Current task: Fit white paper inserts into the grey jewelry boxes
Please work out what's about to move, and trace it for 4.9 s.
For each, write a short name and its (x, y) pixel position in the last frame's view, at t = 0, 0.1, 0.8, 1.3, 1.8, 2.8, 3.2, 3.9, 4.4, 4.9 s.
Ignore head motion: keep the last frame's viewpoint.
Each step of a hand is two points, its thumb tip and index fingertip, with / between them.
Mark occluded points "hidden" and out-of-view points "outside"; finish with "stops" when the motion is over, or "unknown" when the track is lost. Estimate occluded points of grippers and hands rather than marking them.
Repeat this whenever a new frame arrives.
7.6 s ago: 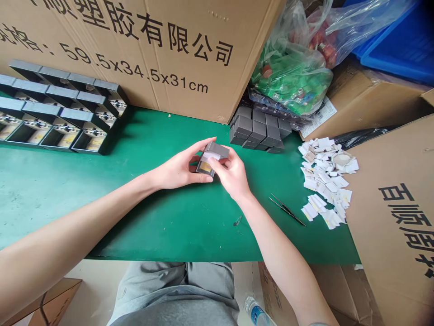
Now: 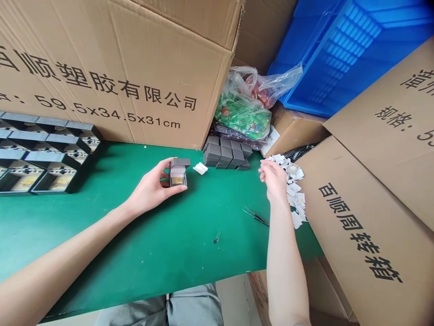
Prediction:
white folding paper insert: hidden hidden hidden (246, 163) (196, 198) (195, 190) (205, 174) (211, 171) stops
small brown slotted pad: hidden hidden hidden hidden hidden hidden (193, 193) (195, 188) (202, 207) (194, 190)
left hand: (188, 186)/(177, 160) (188, 187)/(178, 162) (189, 187)/(179, 163) (188, 191)/(178, 164) (187, 199)/(177, 168) (194, 206)/(181, 196) (177, 178)/(176, 181) (192, 204)/(201, 197) (205, 219)/(198, 201) (192, 193)/(196, 190)
right hand: (258, 167)/(254, 169) (262, 163)/(259, 165) (273, 168)/(272, 165) (254, 164)/(252, 158) (203, 188)/(201, 189) (203, 198)/(201, 189) (210, 184)/(208, 179) (221, 173)/(216, 178) (222, 174)/(217, 178) (220, 179)/(212, 171)

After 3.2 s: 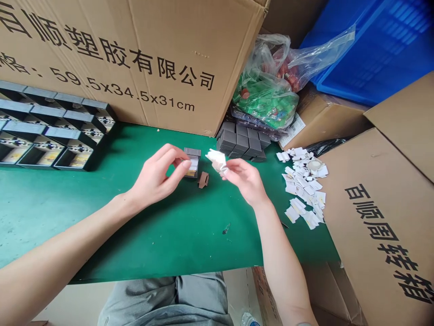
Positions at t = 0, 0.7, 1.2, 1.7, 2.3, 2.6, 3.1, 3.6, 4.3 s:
white folding paper insert: (217, 161) (223, 159) (225, 159) (224, 162) (203, 175) (203, 176) (202, 173) (203, 180) (202, 183)
small brown slotted pad: (203, 180) (205, 176) (212, 195) (205, 178) (195, 175) (194, 173) hidden hidden hidden
left hand: (188, 163)/(187, 166) (201, 192)/(210, 185) (214, 208)/(208, 189) (202, 181)/(207, 177) (203, 181)/(199, 177) (200, 176)/(199, 172) (195, 169)/(196, 162) (199, 177)/(202, 171) (206, 183)/(203, 177)
right hand: (222, 172)/(220, 167) (235, 162)/(228, 167) (236, 162)/(230, 166) (233, 168)/(224, 159) (209, 182)/(200, 167) (209, 183)/(200, 167) (209, 179)/(201, 167) (206, 182)/(196, 170) (207, 187)/(194, 175)

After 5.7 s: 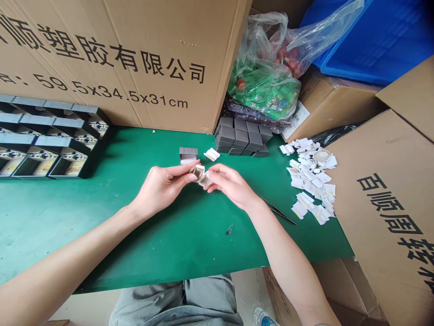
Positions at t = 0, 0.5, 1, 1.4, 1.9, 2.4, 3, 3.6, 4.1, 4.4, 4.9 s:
left hand: (199, 176)/(198, 164) (194, 174)/(196, 169) (201, 176)/(200, 167) (203, 176)/(205, 175) (204, 176)/(205, 180) (204, 178)/(206, 176) (203, 179)/(205, 179) (203, 180)/(206, 179) (202, 180)/(204, 180) (200, 177)/(202, 177) (193, 170)/(194, 171)
right hand: (207, 173)/(205, 177) (200, 177)/(199, 181) (198, 179)/(199, 177) (204, 178)/(204, 179) (206, 180)/(202, 178) (207, 180)/(202, 179) (204, 184)/(198, 178) (205, 181)/(201, 179) (201, 182)/(198, 175) (199, 182)/(199, 171) (204, 190)/(203, 164)

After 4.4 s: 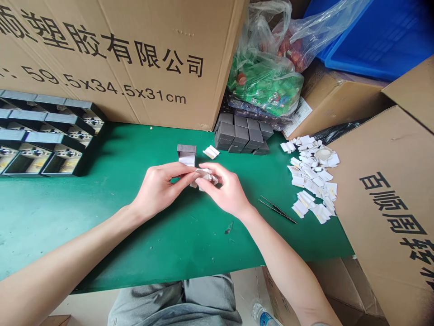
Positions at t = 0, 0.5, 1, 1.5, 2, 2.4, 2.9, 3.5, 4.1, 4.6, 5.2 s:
white folding paper insert: (203, 177) (198, 176) (199, 176) (201, 176) (201, 177) (201, 176) (201, 176) (200, 177) (196, 171) stops
left hand: (198, 176)/(200, 175) (191, 168)/(192, 169) (196, 172)/(198, 175) (200, 178)/(203, 173) (201, 176)/(202, 164) (200, 176)/(200, 165) (202, 177)/(203, 168) (200, 171)/(199, 166) (193, 164)/(192, 159) stops
right hand: (197, 180)/(198, 170) (202, 189)/(201, 162) (198, 184)/(199, 167) (197, 184)/(196, 169) (195, 183)/(197, 171) (193, 187)/(199, 170) (193, 184)/(200, 173) (191, 184)/(193, 172) (192, 182)/(199, 166) (194, 181)/(193, 170) (193, 181)/(192, 167)

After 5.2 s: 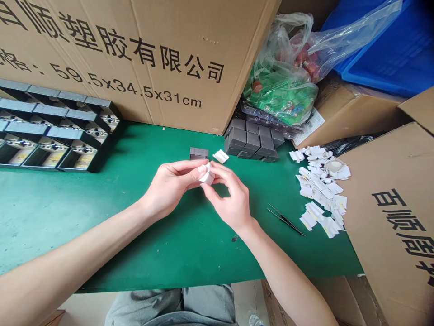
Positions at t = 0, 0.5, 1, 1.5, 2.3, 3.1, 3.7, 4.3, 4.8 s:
grey hinged jewelry box: (199, 155) (199, 155) (199, 155) (199, 155) (201, 165) (208, 166) (204, 166) (208, 166) (212, 164)
white folding paper insert: (206, 174) (207, 177) (210, 177) (228, 167) (214, 175) (208, 174) (205, 175) stops
left hand: (208, 168)/(207, 163) (208, 170)/(206, 173) (209, 169)/(208, 173) (189, 157)/(187, 147) (201, 182)/(202, 149) (207, 177)/(204, 166) (209, 178)/(203, 169) (211, 176)/(201, 167) (206, 168)/(207, 162)
right hand: (205, 184)/(206, 170) (206, 186)/(203, 172) (208, 185)/(206, 174) (228, 171)/(234, 164) (212, 183)/(214, 172) (204, 184)/(206, 174) (204, 185)/(201, 176) (209, 180)/(199, 174) (210, 180)/(202, 169)

